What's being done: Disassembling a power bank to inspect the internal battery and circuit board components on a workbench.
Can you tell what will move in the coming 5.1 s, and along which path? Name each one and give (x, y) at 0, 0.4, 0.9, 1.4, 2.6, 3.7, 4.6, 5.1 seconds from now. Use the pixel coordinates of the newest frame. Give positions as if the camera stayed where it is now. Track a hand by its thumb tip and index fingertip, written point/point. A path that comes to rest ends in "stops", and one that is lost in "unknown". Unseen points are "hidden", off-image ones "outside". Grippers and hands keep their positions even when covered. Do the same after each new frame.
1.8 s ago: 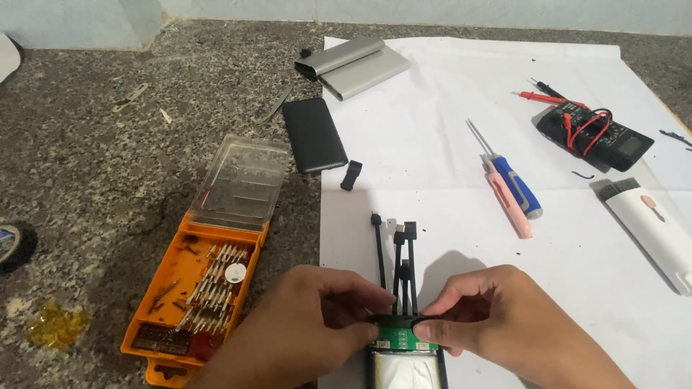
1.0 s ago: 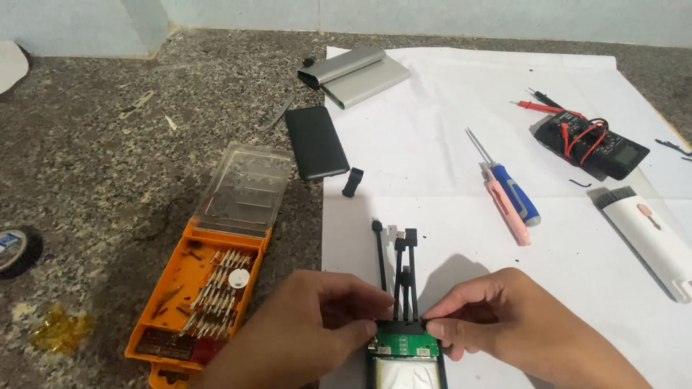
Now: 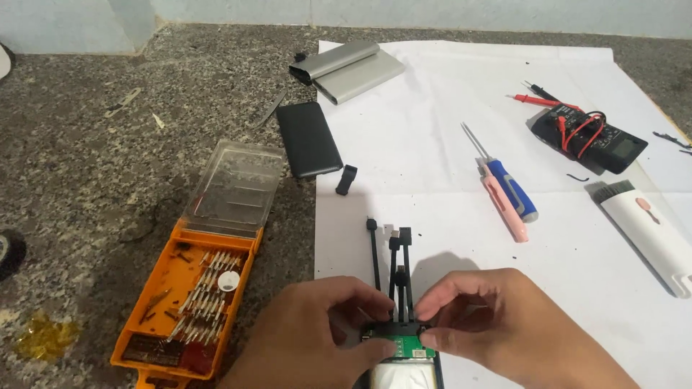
black power bank casing: (402, 362) (401, 363) (400, 364) (399, 361) (395, 355) (433, 306) stops
silver pouch battery: (402, 377) (402, 378) (401, 378) (401, 377) (401, 372) (442, 310) (449, 307) (443, 306)
green circuit board: (402, 347) (402, 346) (401, 347) (398, 342) (390, 326) (395, 294) (396, 300) (399, 299)
bundle of short black charging cables: (394, 274) (392, 274) (392, 275) (381, 270) (360, 261) (311, 264) (296, 290) (307, 286)
left hand: (393, 345)/(392, 318) (396, 344)/(391, 317) (394, 347)/(391, 319) (386, 342)/(387, 314) (389, 331)/(380, 311) (386, 314)/(375, 286) (403, 345)/(400, 285) (402, 353)/(397, 288)
right hand: (421, 339)/(419, 326) (422, 347)/(415, 333) (422, 349)/(442, 324) (414, 332)/(440, 313) (402, 323)/(414, 312) (432, 342)/(404, 261) (418, 316)/(413, 267) (412, 316)/(410, 286)

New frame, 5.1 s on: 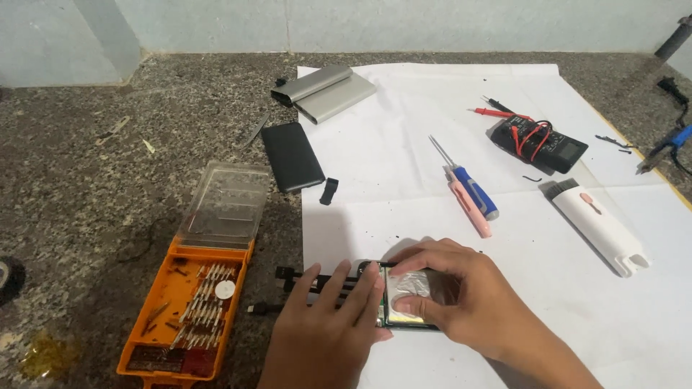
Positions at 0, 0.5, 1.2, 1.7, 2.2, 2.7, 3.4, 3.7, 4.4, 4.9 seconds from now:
bundle of short black charging cables: (297, 289) (297, 289) (305, 291) (306, 288) (306, 286) (307, 285) (305, 282) (304, 282) (312, 283) (309, 284)
left hand: (387, 345)/(378, 285) (389, 340)/(379, 287) (393, 308)/(381, 291) (385, 320)/(377, 300) (391, 319)/(377, 301) (389, 319)/(379, 315) (383, 331)/(369, 312) (384, 331)/(373, 315) (390, 323)/(379, 318) (391, 330)/(380, 319)
right hand: (393, 306)/(389, 281) (395, 307)/(392, 281) (389, 294)/(374, 280) (391, 296)/(367, 279) (390, 295)/(367, 276) (388, 305)/(367, 274) (397, 307)/(368, 274) (400, 306)/(367, 272) (400, 290)/(388, 262) (395, 290)/(385, 269)

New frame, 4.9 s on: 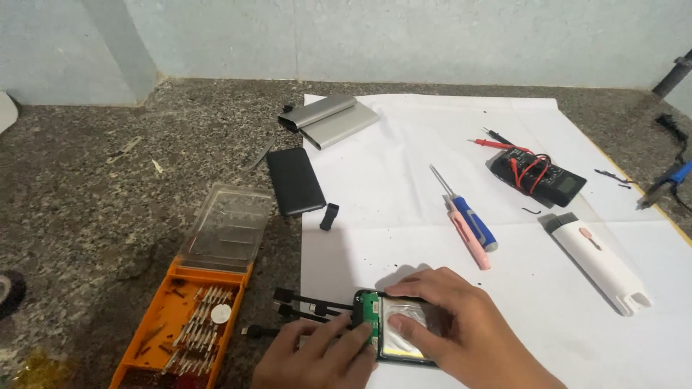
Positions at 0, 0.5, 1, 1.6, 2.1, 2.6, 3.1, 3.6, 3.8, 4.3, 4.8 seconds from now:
black power bank casing: (407, 327) (406, 326) (404, 327) (405, 329) (402, 328) (397, 329) (378, 338) (382, 341) (376, 330) (371, 330) (369, 328)
silver pouch battery: (412, 330) (411, 328) (410, 329) (411, 330) (408, 334) (401, 336) (382, 349) (384, 353) (378, 341) (373, 341) (371, 340)
green circuit board: (371, 320) (370, 319) (369, 320) (370, 320) (371, 320) (368, 320) (363, 307) stops
bundle of short black charging cables: (305, 310) (304, 310) (305, 311) (305, 312) (306, 315) (305, 306) (341, 259) stops
left hand: (386, 362)/(375, 350) (375, 355)/(365, 360) (392, 366)/(365, 350) (362, 333)/(354, 360) (382, 346)/(369, 360) (364, 348)/(363, 350) (332, 330)/(342, 311) (351, 312)/(348, 300) (349, 311)/(345, 295) (341, 287)/(338, 295) (337, 283)/(336, 287)
right hand: (391, 321)/(382, 297) (390, 320)/(383, 294) (387, 321)/(380, 296) (389, 321)/(383, 298) (389, 321)/(369, 310) (376, 341)/(364, 300) (393, 306)/(396, 296) (381, 302)/(369, 293) (380, 298)/(374, 293) (460, 243)/(474, 229) (494, 240)/(545, 271)

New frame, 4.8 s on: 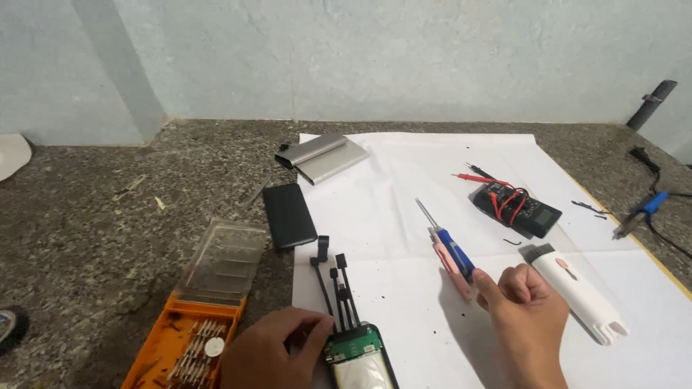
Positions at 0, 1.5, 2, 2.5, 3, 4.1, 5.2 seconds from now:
black power bank casing: (360, 362) (362, 377) (362, 376) (364, 377) (362, 376) (366, 380) (329, 348)
silver pouch battery: (362, 374) (366, 387) (367, 387) (367, 386) (365, 386) outside (338, 366)
green circuit board: (354, 346) (354, 349) (355, 350) (356, 350) (351, 349) (360, 355) (324, 339)
bundle of short black charging cables: (338, 293) (349, 299) (352, 298) (353, 300) (347, 320) (347, 302) (284, 278)
left hand: (329, 317)/(329, 320) (329, 341)/(330, 296) (329, 338)/(336, 302) (332, 341)/(339, 299) (319, 337)/(337, 307) (342, 344)/(339, 298) (310, 283)/(311, 288)
right hand: (477, 273)/(524, 303) (351, 321)/(352, 323) (356, 318)/(361, 320) (354, 321)/(387, 335) (358, 342)/(348, 332) (358, 316)/(354, 315) (312, 385)/(324, 285)

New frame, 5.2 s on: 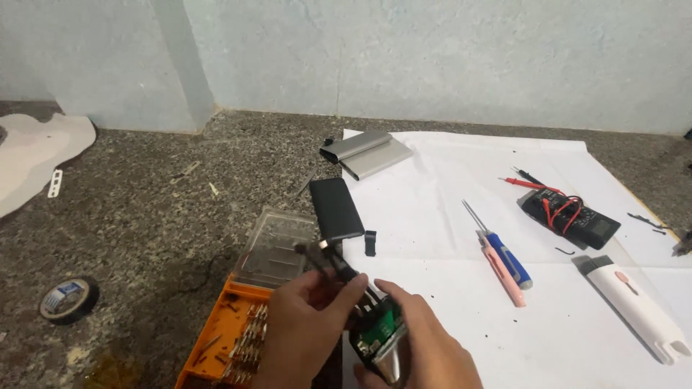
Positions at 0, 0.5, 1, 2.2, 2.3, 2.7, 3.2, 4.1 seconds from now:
black power bank casing: (382, 344) (422, 340) (426, 347) (421, 351) (423, 352) (435, 346) (427, 343) (407, 355)
silver pouch battery: (391, 362) hidden hidden hidden hidden hidden hidden (409, 355)
green circuit board: (376, 334) hidden hidden hidden hidden hidden hidden (381, 312)
bundle of short black charging cables: (337, 270) (369, 264) (369, 268) (388, 295) (384, 281) (395, 272) (409, 254) (348, 273)
left hand: (364, 278)/(362, 282) (369, 290)/(357, 251) (392, 302)/(404, 295) outside/(428, 370) outside/(436, 376) outside/(460, 388) (397, 337)/(376, 339) (369, 314)/(343, 305)
right hand: (365, 378)/(376, 280) (440, 322)/(389, 299) (449, 324)/(393, 314) (419, 298)/(396, 316) (426, 297)/(381, 301) (448, 291)/(383, 286) (408, 315)/(389, 281) (387, 371)/(390, 317)

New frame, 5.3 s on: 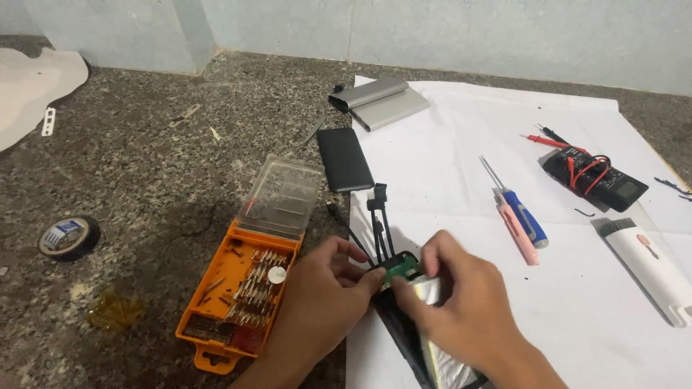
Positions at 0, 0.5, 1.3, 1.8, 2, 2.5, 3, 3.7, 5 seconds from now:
black power bank casing: (416, 324) (433, 331) (433, 339) (427, 342) (429, 346) (428, 337) (426, 339) (430, 342) hidden
silver pouch battery: (443, 333) (501, 310) (489, 305) stops
green circuit board: (400, 272) (393, 280) (451, 233) (463, 243) stops
bundle of short black charging cables: (370, 228) (362, 231) (364, 239) (363, 241) (365, 241) (365, 242) (366, 240) (365, 241) (329, 262)
left hand: (384, 274)/(366, 268) (395, 296)/(377, 278) (388, 298)/(379, 273) (381, 286)/(371, 290) (382, 283)/(369, 293) (381, 283)/(365, 298) (382, 283)/(367, 296) (385, 276)/(372, 279) (351, 253)/(353, 247)
right hand: (399, 286)/(437, 282) (452, 263)/(465, 246) (466, 244)/(464, 226) (392, 300)/(397, 297) (395, 300)/(399, 293) (391, 298)/(406, 306) (398, 300)/(411, 308) (428, 272)/(427, 277) unknown

